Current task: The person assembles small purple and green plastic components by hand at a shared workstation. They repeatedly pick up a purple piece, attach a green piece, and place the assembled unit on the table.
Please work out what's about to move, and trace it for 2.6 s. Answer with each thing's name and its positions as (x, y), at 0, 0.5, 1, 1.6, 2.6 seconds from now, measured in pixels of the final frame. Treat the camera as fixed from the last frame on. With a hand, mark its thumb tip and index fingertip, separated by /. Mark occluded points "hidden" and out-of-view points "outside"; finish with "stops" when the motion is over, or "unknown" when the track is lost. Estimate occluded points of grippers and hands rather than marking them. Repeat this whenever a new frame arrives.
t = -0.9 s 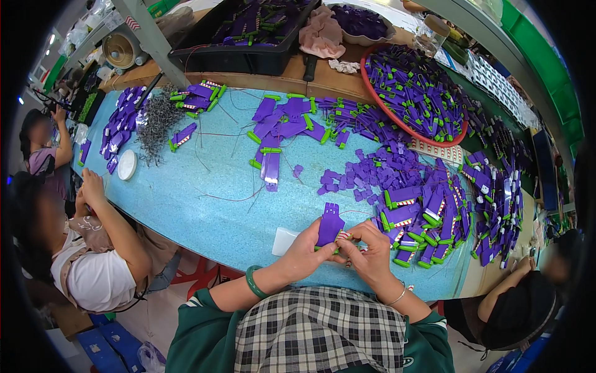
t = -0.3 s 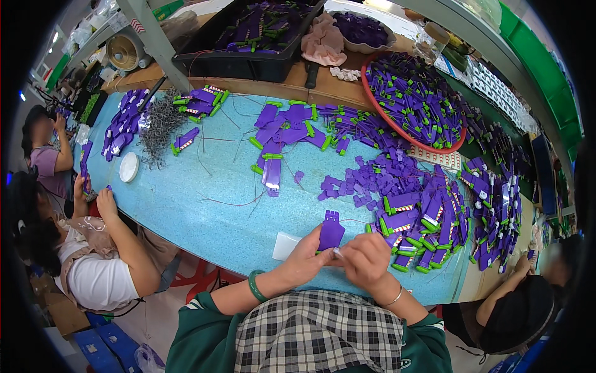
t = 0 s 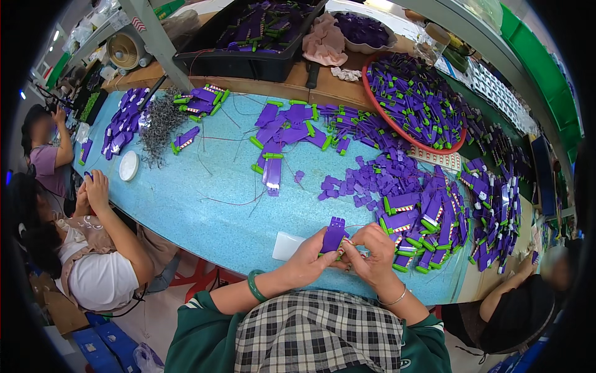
purple plastic piece with green end: (332, 237) (336, 253) (328, 250) (340, 267) hidden
left hand: (340, 252)/(346, 238) (338, 240)/(347, 258) (332, 252)/(330, 239) (326, 259)/(330, 264) (344, 146)/(343, 141)
right hand: (344, 243)/(354, 247) (325, 261)/(330, 229) (358, 228)/(345, 221) (336, 245)/(332, 262) (382, 230)/(386, 214)

